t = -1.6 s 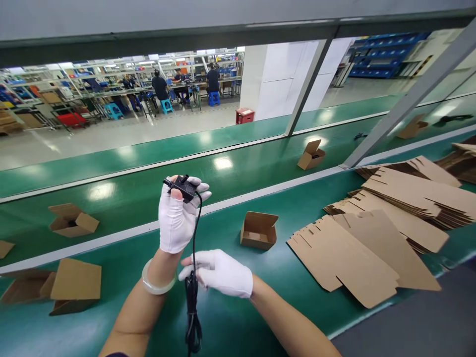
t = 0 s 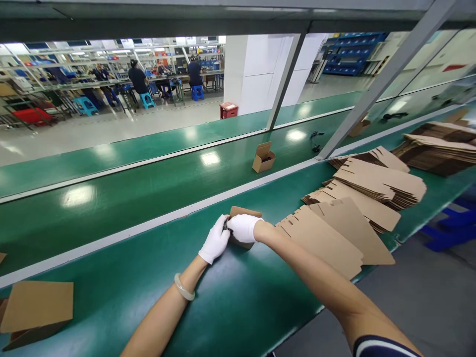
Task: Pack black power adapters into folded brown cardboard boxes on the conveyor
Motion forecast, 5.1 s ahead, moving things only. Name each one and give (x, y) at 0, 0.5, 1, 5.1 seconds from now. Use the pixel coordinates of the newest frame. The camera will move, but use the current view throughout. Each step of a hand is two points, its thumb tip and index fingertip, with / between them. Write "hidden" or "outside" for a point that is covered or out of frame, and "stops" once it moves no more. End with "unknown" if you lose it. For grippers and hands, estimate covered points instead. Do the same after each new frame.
black power adapter with cable: (227, 226) (232, 231) (165, 195) (106, 206)
small brown cardboard box: (244, 226) (231, 228) (163, 193) outside
small brown cardboard box: (320, 243) (320, 243) hidden (157, 252)
left hand: (228, 231)/(231, 215) (216, 219)/(217, 210) (157, 191)/(157, 189) (152, 233)/(163, 238)
right hand: (236, 233)/(233, 233) (241, 224)/(234, 221) unknown

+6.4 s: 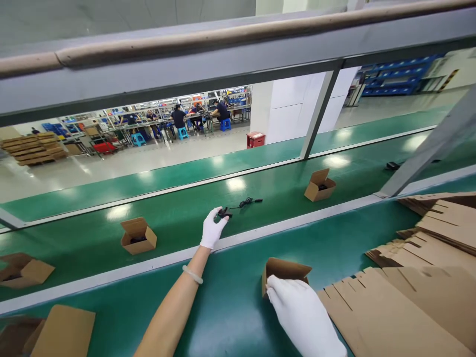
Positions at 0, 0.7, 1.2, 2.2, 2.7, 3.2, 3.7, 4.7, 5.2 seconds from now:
black power adapter with cable: (222, 213) (108, 289) (209, 301) (269, 288) (230, 260) (199, 238) (164, 231) stops
small brown cardboard box: (285, 276) (281, 305) (281, 305) (278, 294) (265, 293) (196, 239) (46, 266) stops
small brown cardboard box: hidden hidden hidden outside outside outside (356, 344) outside outside
left hand: (227, 214)/(224, 209) (129, 262)/(146, 246) (213, 293)/(219, 279) (260, 285)/(261, 262) (251, 287)/(253, 268) (186, 232)/(186, 226) (155, 229)/(148, 221) (220, 276)/(228, 289) (219, 289)/(229, 296)
right hand: (273, 283)/(269, 293) (182, 339)/(180, 336) (220, 293)/(219, 293) (275, 303)/(272, 302) (266, 299)/(263, 302) (324, 267)/(320, 268) (341, 283)/(348, 288) (260, 295)/(253, 295) (221, 337)/(223, 334)

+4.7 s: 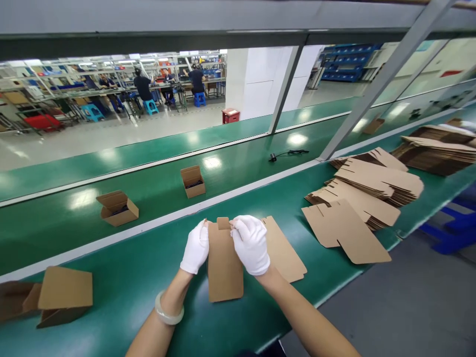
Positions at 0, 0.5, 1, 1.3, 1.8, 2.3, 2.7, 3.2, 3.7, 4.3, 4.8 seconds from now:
black power adapter with cable: (272, 158) (272, 158) (272, 158) (272, 158) (272, 158) (272, 158) (272, 158) (219, 169) (187, 158) (78, 198) (72, 270)
small brown cardboard box: (225, 260) (199, 285) (207, 282) (211, 268) (210, 280) (216, 250) (218, 237) (222, 246) (215, 237) stops
left hand: (206, 221)/(213, 230) (206, 229)/(213, 234) (214, 278)/(215, 255) (210, 275)/(207, 258) (209, 282)/(207, 264) unknown
right hand: (236, 225)/(231, 226) (210, 256)/(211, 256) (215, 251)/(217, 259) (225, 234)/(214, 229) (213, 261)/(203, 255) (218, 237)/(209, 243) (213, 247)/(206, 244) (215, 259)/(218, 257) (225, 223)/(224, 235) (143, 256)/(145, 230) (159, 237)/(152, 238)

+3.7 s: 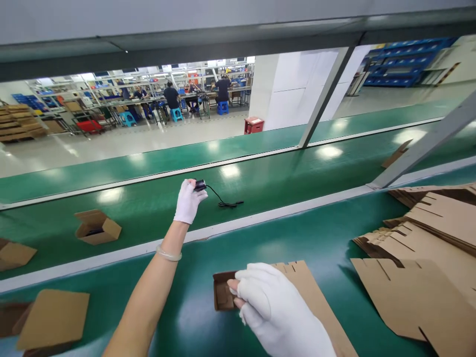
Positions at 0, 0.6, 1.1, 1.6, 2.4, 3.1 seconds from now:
black power adapter with cable: (199, 185) (26, 266) hidden outside (189, 334) (176, 249)
small brown cardboard box: (226, 291) (226, 291) (226, 291) (226, 291) (230, 287) (199, 234)
small brown cardboard box: (312, 297) (312, 297) (312, 297) (312, 297) (312, 297) (307, 317)
left hand: (198, 182)/(196, 181) (37, 236)/(69, 215) (122, 307)/(137, 258) (194, 308)/(184, 255) (217, 293)/(221, 266) (185, 229)/(187, 220)
right hand: (242, 288)/(239, 306) (134, 303)/(143, 263) (146, 306)/(138, 304) (235, 303)/(229, 299) (230, 289)/(227, 286) (286, 266)/(293, 280)

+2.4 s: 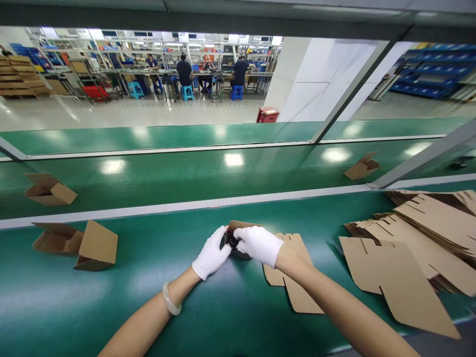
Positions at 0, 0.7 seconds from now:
black power adapter with cable: (232, 239) (213, 198)
small brown cardboard box: (239, 241) (214, 200)
left hand: (228, 244)/(232, 226) (202, 194)/(204, 188)
right hand: (240, 241)/(236, 240) (287, 231)/(290, 243)

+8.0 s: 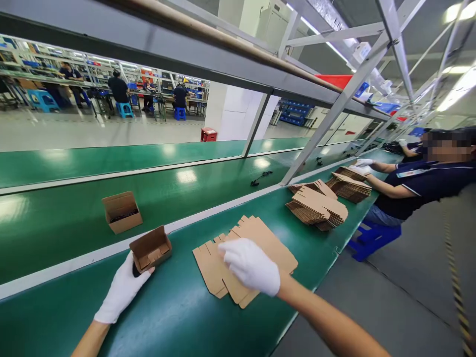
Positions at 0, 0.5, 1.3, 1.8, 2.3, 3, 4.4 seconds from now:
black power adapter with cable: (254, 182) (250, 184) (223, 205) (163, 242) (128, 263) (161, 242) hidden
small brown cardboard box: (151, 250) (145, 255) (128, 256) (128, 256) (128, 256) (128, 256) (150, 250)
left hand: (151, 262)/(143, 247) (140, 273)/(128, 250) (171, 280)/(161, 248) (164, 258)/(160, 240) (125, 280)/(124, 259) (115, 273)/(104, 251) (133, 264)/(135, 248)
right hand: (227, 261)/(221, 258) (247, 184)/(245, 183) (221, 199)/(221, 204) (194, 272)/(188, 243) (176, 310)/(168, 292) (148, 257)/(148, 245) (138, 271)/(135, 266)

